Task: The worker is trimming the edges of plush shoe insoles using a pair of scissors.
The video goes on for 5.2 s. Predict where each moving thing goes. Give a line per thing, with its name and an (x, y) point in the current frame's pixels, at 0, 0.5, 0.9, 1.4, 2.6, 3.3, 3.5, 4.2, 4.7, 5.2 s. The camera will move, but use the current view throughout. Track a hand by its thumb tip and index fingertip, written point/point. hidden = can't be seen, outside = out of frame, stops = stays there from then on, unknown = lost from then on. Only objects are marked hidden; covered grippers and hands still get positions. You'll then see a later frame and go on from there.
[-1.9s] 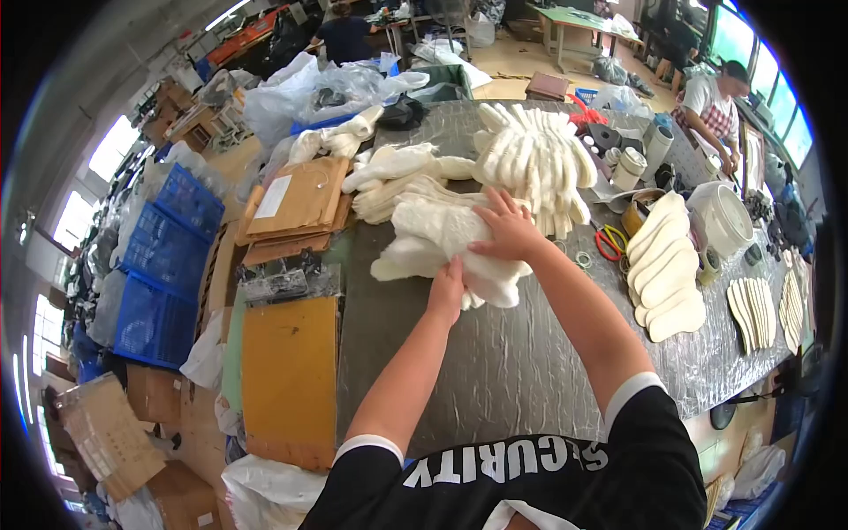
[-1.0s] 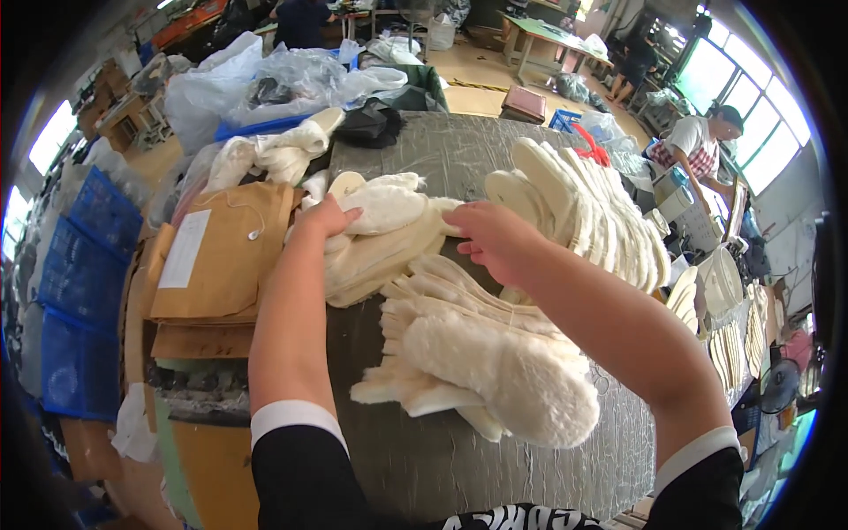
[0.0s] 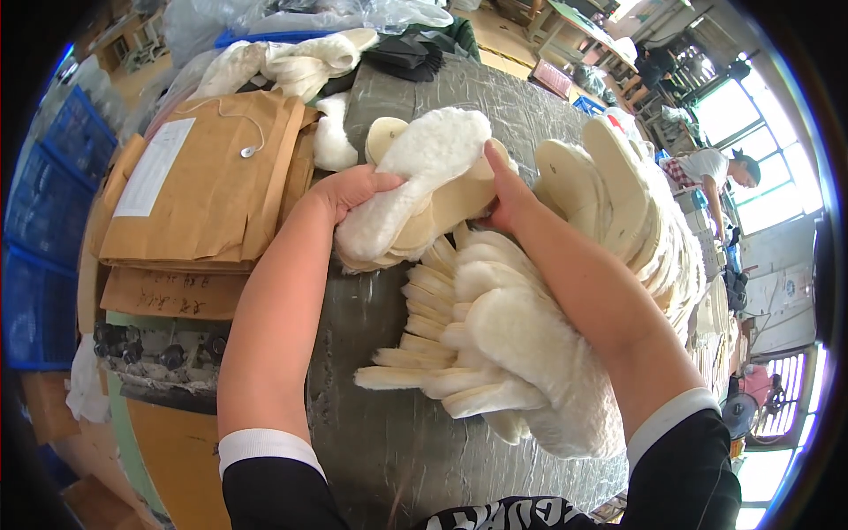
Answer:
loose stack of plush insoles: (427, 201) (431, 187) (469, 71) (639, 457) (566, 461) stops
thin white plush insole lining: (331, 132) (331, 132) (331, 132) (331, 132) (308, 91) (255, 236) (266, 224) (266, 238) outside outside
plush insole with cream backing: (413, 172) (407, 168) (377, 36) (635, 459) (583, 460) stops
left hand: (406, 183)/(416, 182) (389, 190)/(400, 162) (350, 50)/(374, 21) (607, 498)/(621, 441) (263, 90)/(270, 77) (218, 161)/(224, 150) (224, 159)/(227, 142) (124, 156)/(181, 110) unknown
right hand: (488, 141)/(470, 168) (523, 122)/(467, 136) (701, 21)/outside (683, 453)/(668, 428) (593, 479)/(569, 482) (587, 473)/(566, 477) (585, 474)/(565, 476) (589, 480)/(576, 482) (497, 501)/(440, 493) (461, 509)/(453, 496)

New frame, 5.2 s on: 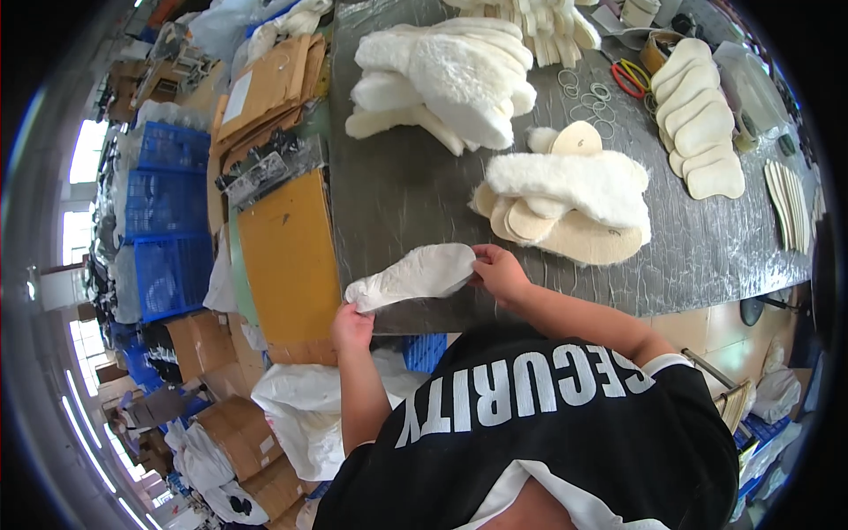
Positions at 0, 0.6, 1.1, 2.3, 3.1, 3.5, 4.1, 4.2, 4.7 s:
thin white plush insole lining: (413, 276) (419, 280) (350, 244) (378, 19) stops
plush insole with cream backing: (570, 183) (570, 183) (570, 183) (596, 179) (655, 266) (654, 281) (741, 275) (748, 263) (756, 242)
left hand: (349, 300)/(350, 287) (343, 298)/(352, 294) (299, 216)/(304, 212) (520, 204)/(527, 169) (610, 275)/(603, 257) (608, 268)/(595, 269) (626, 114)/(622, 114) (605, 89)/(604, 89) (574, 75)/(563, 78)
right hand: (470, 262)/(466, 253) (482, 274)/(486, 260) (500, 289)/(499, 282) (642, 205)/(640, 196) (685, 272)/(685, 265) (675, 282)/(685, 266) (739, 269)/(736, 257) (745, 256)/(741, 245) (758, 254)/(756, 246)

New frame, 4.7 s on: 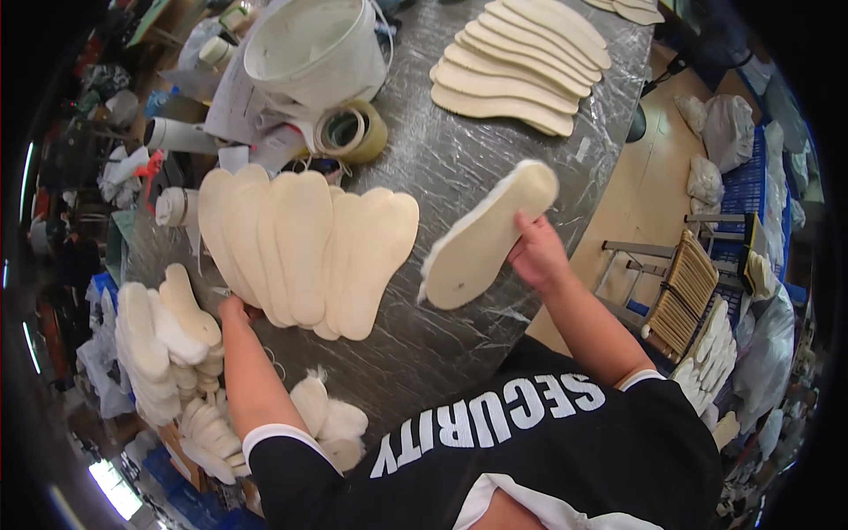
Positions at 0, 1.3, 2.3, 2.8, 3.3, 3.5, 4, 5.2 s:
plush insole with cream backing: (488, 236) (457, 443) (482, 446) (475, 452) (464, 442) (450, 449) (406, 470) (253, 470)
red and yellow scissors: hidden (369, 457) (424, 496) (430, 496) (445, 484) (442, 487) (409, 510) outside
left hand: (241, 290)/(243, 295) (405, 465)/(381, 452) (430, 505)/(413, 496) (437, 506)/(425, 501) (447, 498)/(447, 495) (438, 504)/(445, 498) outside/(420, 519) outside
right hand: (519, 214)/(508, 204) (451, 465)/(432, 439) (479, 469)/(464, 455) (471, 474)/(456, 465) (466, 468)/(453, 460) (445, 477)/(433, 466) (395, 494)/(386, 483) (259, 493)/(255, 484)

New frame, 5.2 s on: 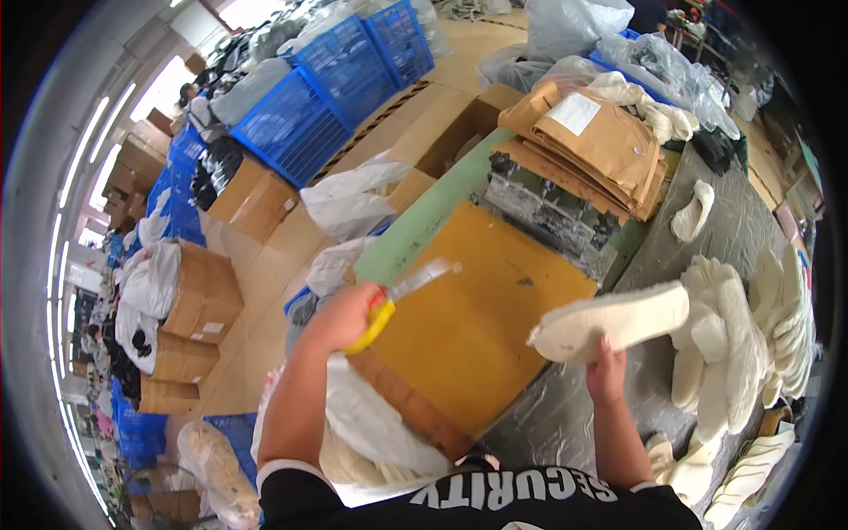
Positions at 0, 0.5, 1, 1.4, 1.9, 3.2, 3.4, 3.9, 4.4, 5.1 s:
plush insole with cream backing: (610, 322) (595, 360) (595, 364) (595, 363) (591, 342) outside outside (669, 451) outside outside
red and yellow scissors: (394, 297) (406, 179) (394, 167) (328, 147) (148, 226) hidden hidden (249, 474) (287, 476) outside
open cardboard box with scraps: (457, 146) (457, 146) (439, 141) (401, 144) (260, 198) outside outside (420, 429) (414, 437) (384, 479)
left hand: (386, 312)/(379, 302) (405, 187)/(399, 185) (405, 174)/(394, 177) (327, 154)/(319, 149) (157, 222)/(153, 227) outside unknown
right hand: (601, 341)/(598, 323) (583, 369)/(588, 367) (580, 370)/(589, 368) (580, 373)/(586, 369) (585, 353)/(591, 346) outside outside (684, 460)/(667, 428) outside outside

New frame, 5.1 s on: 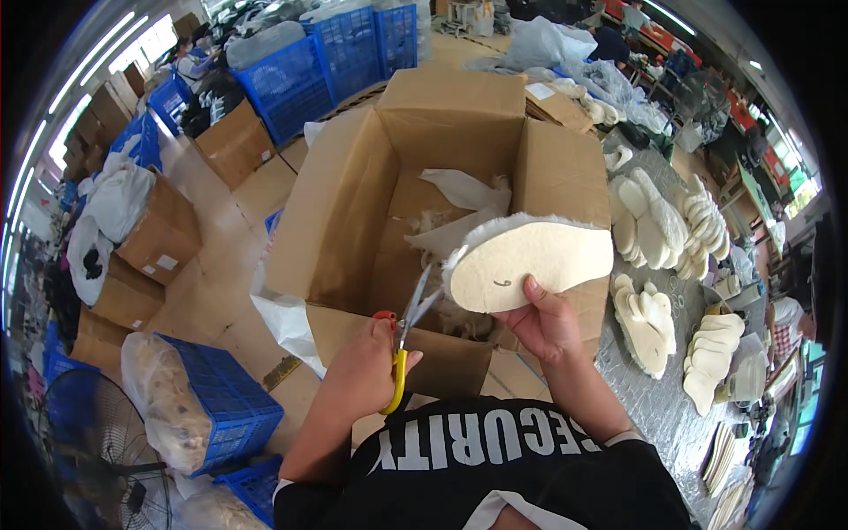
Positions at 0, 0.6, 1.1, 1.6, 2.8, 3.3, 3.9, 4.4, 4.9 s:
red and yellow scissors: (401, 334) (420, 342) (416, 350) (417, 350) (399, 270) (395, 325) (429, 337) stops
left hand: (415, 353)/(385, 333) (433, 354)/(409, 344) (421, 368)/(404, 355) (423, 363)/(408, 357) (441, 280)/(431, 272) (402, 344)/(380, 329) (434, 358)/(413, 350) (428, 358)/(415, 351) (433, 356)/(422, 348)
right hand: (530, 280)/(513, 250) (517, 286)/(505, 256) (517, 291)/(509, 257) (511, 289)/(500, 259) (519, 280)/(507, 249) (523, 277)/(517, 248) (512, 288)/(508, 259) (513, 291)/(509, 258) (503, 292)/(505, 262)

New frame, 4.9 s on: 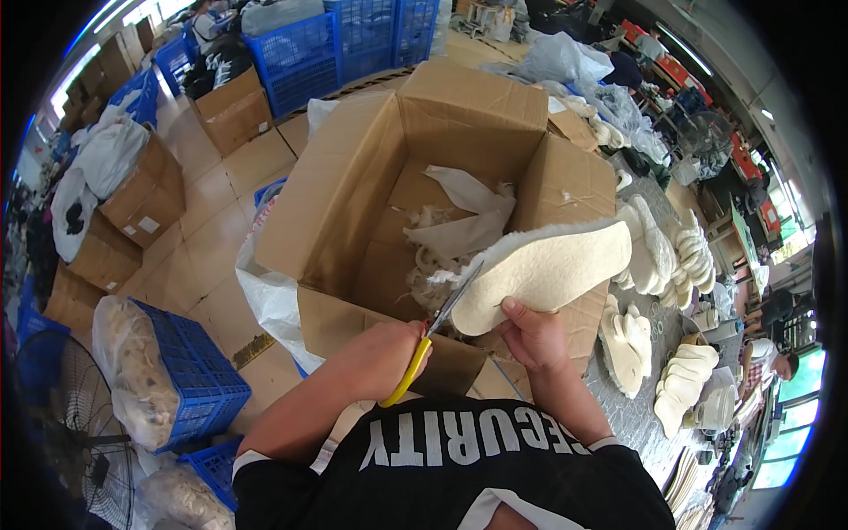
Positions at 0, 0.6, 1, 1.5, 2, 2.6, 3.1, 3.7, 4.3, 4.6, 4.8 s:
plush insole with cream backing: (539, 272) (538, 269) (526, 268) (558, 255) (545, 256) (550, 258) (547, 257) (582, 331) (546, 299) (525, 319) (526, 324)
red and yellow scissors: (428, 334) (421, 333) (402, 256) (413, 270) (438, 302) (455, 308) (424, 274) (427, 248) (476, 227) (471, 239) (451, 243)
left hand: (428, 355)/(416, 346) (444, 330)/(454, 342) (448, 279)/(435, 266) (421, 292)/(403, 297) (447, 324)/(421, 321) (471, 327)/(457, 340) (464, 298)/(463, 290) (467, 250)/(465, 263) (522, 270)/(518, 248) (518, 266)/(499, 248) (500, 249)/(499, 247)
right hand: (505, 299)/(510, 269) (510, 291)/(514, 263) (503, 294)/(502, 265) (529, 272)/(530, 254) (520, 277)/(523, 252) (525, 275)/(524, 250) (541, 278)/(531, 245) (557, 304)/(551, 265) (568, 277)/(579, 226) (534, 299)/(536, 264) (539, 303)/(542, 265)

